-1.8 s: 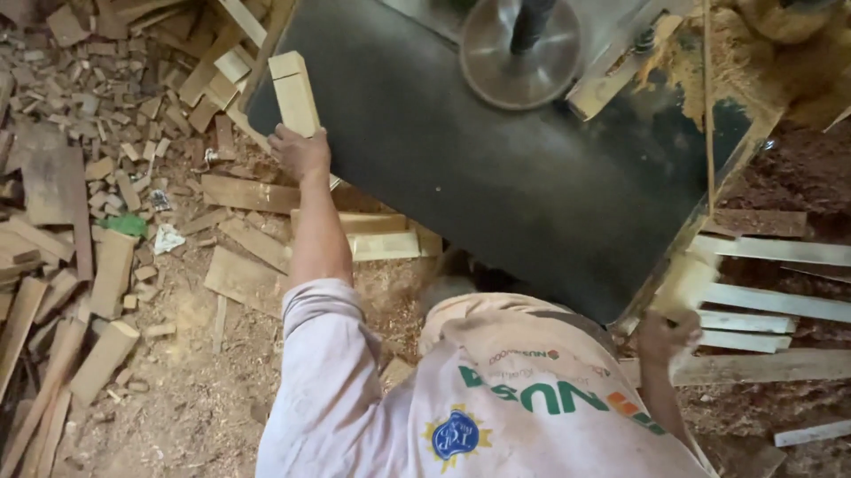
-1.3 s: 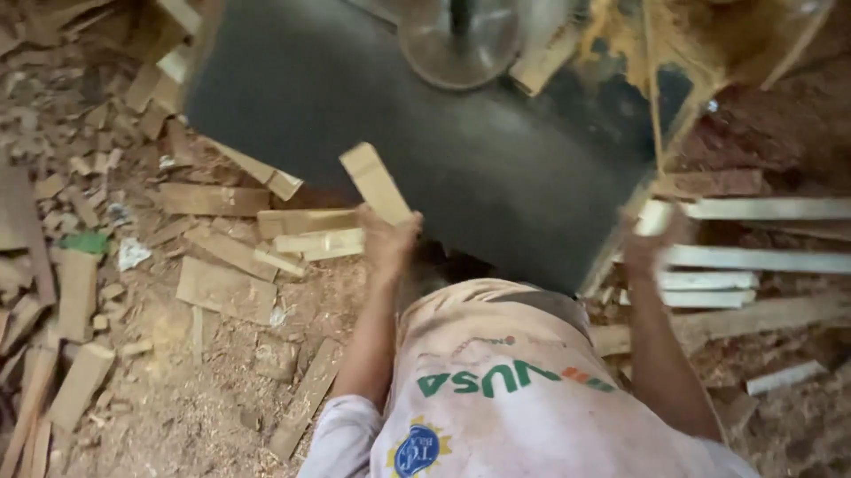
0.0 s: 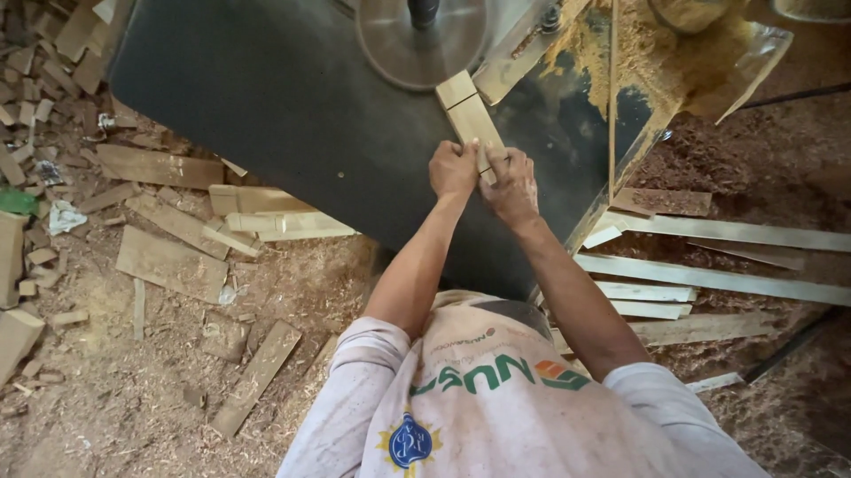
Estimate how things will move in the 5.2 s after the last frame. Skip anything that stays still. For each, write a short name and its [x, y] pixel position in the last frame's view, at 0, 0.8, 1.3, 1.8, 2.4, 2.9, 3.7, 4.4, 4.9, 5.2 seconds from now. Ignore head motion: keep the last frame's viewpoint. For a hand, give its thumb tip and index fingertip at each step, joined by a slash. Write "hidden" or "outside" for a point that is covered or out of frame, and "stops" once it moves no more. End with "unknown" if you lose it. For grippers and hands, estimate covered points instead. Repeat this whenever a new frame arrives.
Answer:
short pale wooden block with saw grooves: [471, 123] [462, 111] [460, 106] [476, 157] [484, 182] [473, 164] [465, 130] [459, 117] [455, 111] [457, 118]
left hand: [474, 144]/[463, 155] [463, 132]/[454, 141] [458, 128]/[450, 135] [485, 177]/[465, 178] [483, 185]/[480, 204] [477, 173]/[464, 182] [468, 143]/[461, 156] [460, 130]/[455, 144] [456, 125]/[449, 139] [457, 123]/[449, 140]
right hand: [484, 177]/[488, 147] [474, 167]/[480, 140] [467, 163]/[476, 137] [477, 209]/[492, 184] [498, 217]/[514, 198] [482, 213]/[497, 179] [475, 179]/[489, 145] [467, 168]/[486, 133] [461, 161]/[481, 127] [460, 163]/[480, 127]

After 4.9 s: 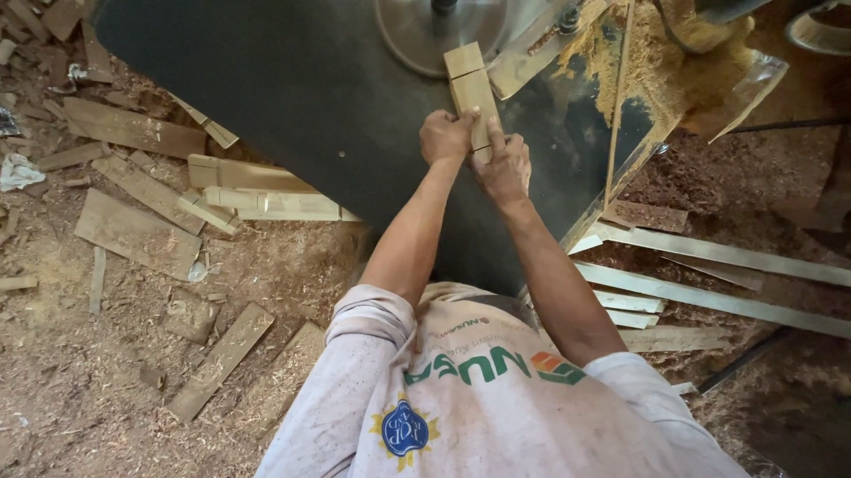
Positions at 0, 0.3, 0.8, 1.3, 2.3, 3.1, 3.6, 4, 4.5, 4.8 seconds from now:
short pale wooden block with saw grooves: [473, 98] [475, 106] [516, 212] [493, 178] [481, 124] [475, 110] [475, 109] [490, 162] [503, 182] [500, 163]
left hand: [470, 114]/[460, 127] [470, 112]/[460, 128] [492, 243]/[515, 220] [486, 181]/[473, 186] [480, 143]/[471, 152] [471, 129]/[463, 138] [466, 126]/[461, 136] [495, 180]/[475, 182] [510, 189]/[499, 193] [494, 184]/[480, 201]
right hand: [471, 151]/[494, 119] [469, 154]/[492, 119] [513, 259]/[538, 227] [492, 227]/[516, 194] [485, 174]/[500, 150] [474, 163]/[493, 136] [471, 159]/[491, 137] [485, 208]/[505, 186] [517, 212]/[516, 204] [503, 204]/[526, 180]

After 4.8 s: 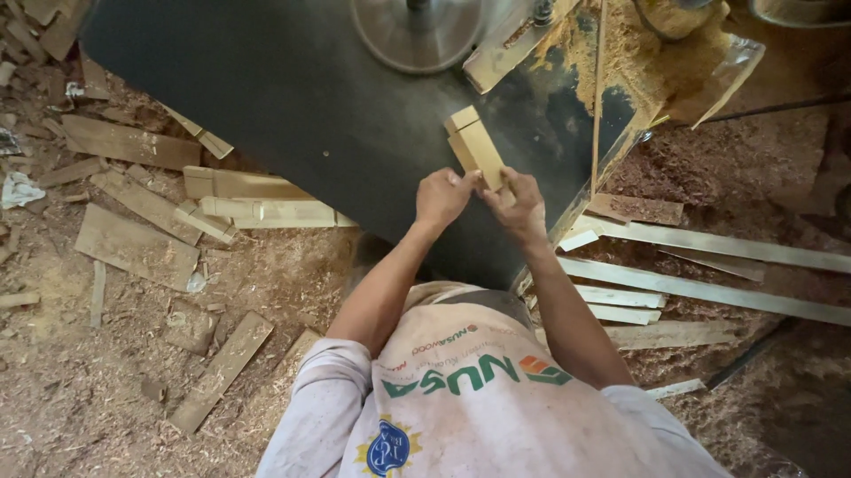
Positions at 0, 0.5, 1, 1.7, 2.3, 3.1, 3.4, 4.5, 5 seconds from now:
short pale wooden block with saw grooves: [477, 151] [464, 123] [456, 109] [449, 101] [448, 106] [355, 164] hidden hidden hidden
short pale wooden block with saw grooves: [203, 224] [203, 224] [203, 224] [203, 224] [203, 224] [203, 224] [203, 224] [203, 224] [144, 216]
left hand: [472, 171]/[459, 190] [463, 142]/[453, 151] [454, 130]/[448, 144] [445, 122]/[438, 131] [444, 127]/[439, 141] [256, 325]/[262, 332] [391, 214]/[379, 219] [249, 288]/[249, 296] [212, 223]/[198, 233]
right hand: [483, 192]/[504, 168] [476, 165]/[481, 148] [470, 154]/[473, 134] [459, 149]/[465, 120] [460, 150]/[466, 138] [368, 188]/[378, 170] [538, 205]/[553, 185] [379, 303]/[394, 292] unknown

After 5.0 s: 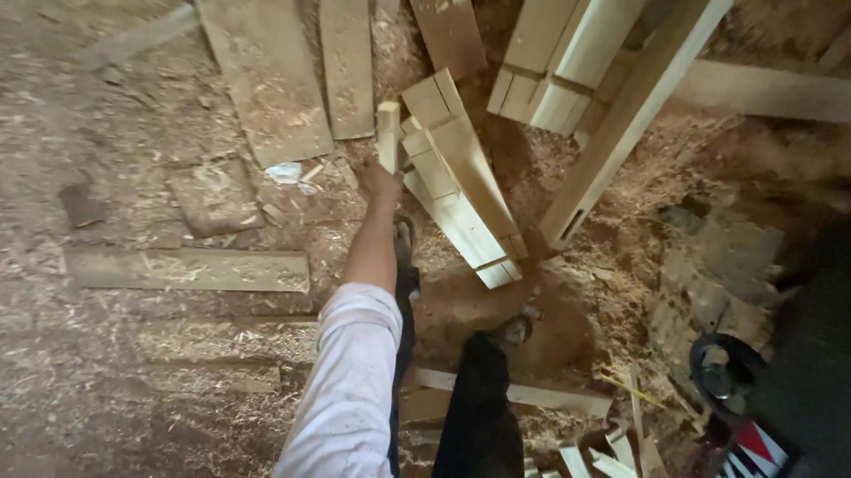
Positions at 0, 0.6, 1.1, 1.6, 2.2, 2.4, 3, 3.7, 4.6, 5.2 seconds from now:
short pale wooden block with saw grooves: [388, 137] [461, 361] outside outside outside outside outside outside outside outside
left hand: [402, 174]/[370, 159] [433, 294]/[428, 244] outside outside outside outside outside outside outside outside

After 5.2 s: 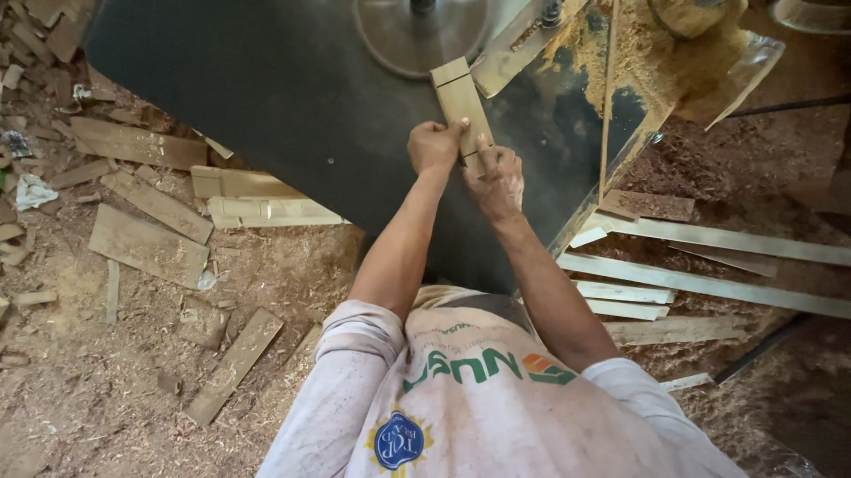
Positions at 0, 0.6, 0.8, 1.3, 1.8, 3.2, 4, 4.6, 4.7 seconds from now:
short pale wooden block with saw grooves: [463, 113] [461, 108] [461, 110] [482, 172] [494, 177] [471, 129] [464, 115] [462, 109] [462, 108]
left hand: [462, 126]/[451, 136] [456, 120]/[447, 130] [457, 121]/[447, 131] [504, 178]/[458, 178] [519, 195]/[473, 182] [469, 138]/[456, 150] [464, 125]/[452, 141] [458, 117]/[449, 134] [457, 117]/[448, 134]
right hand: [466, 170]/[482, 138] [463, 163]/[477, 133] [465, 164]/[478, 133] [480, 229]/[502, 195] [495, 216]/[514, 203] [475, 183]/[488, 157] [468, 168]/[483, 142] [466, 163]/[479, 133] [465, 162]/[478, 132]

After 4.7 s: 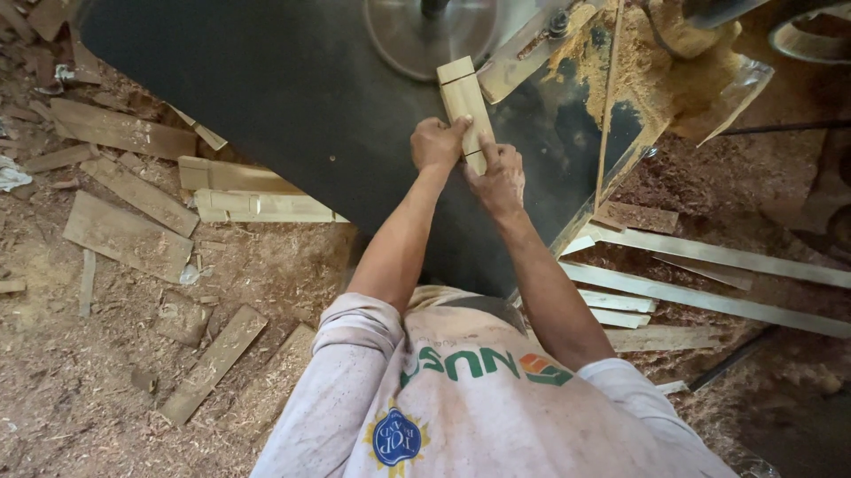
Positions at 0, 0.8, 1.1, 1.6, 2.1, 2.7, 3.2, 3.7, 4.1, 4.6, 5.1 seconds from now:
short pale wooden block with saw grooves: [467, 113] [500, 210] [532, 206] [478, 163] [473, 128] [467, 113] [463, 104] [461, 99] [463, 107] [482, 181] [489, 175]
left hand: [461, 121]/[451, 138] [488, 236]/[503, 218] [518, 219]/[506, 218] [477, 186]/[463, 194] [471, 149]/[461, 157] [463, 137]/[455, 143] [462, 126]/[450, 135] [452, 121]/[447, 128] [454, 122]/[449, 131] [510, 187]/[466, 194] [488, 186]/[472, 201]
right hand: [467, 166]/[482, 137] [500, 254]/[519, 224] [527, 244]/[558, 196] [480, 209]/[490, 183] [480, 177]/[485, 148] [473, 164]/[480, 134] [468, 157]/[476, 125] [462, 149]/[474, 120] [467, 151]/[475, 124] [488, 234]/[508, 199] [496, 211]/[512, 192]

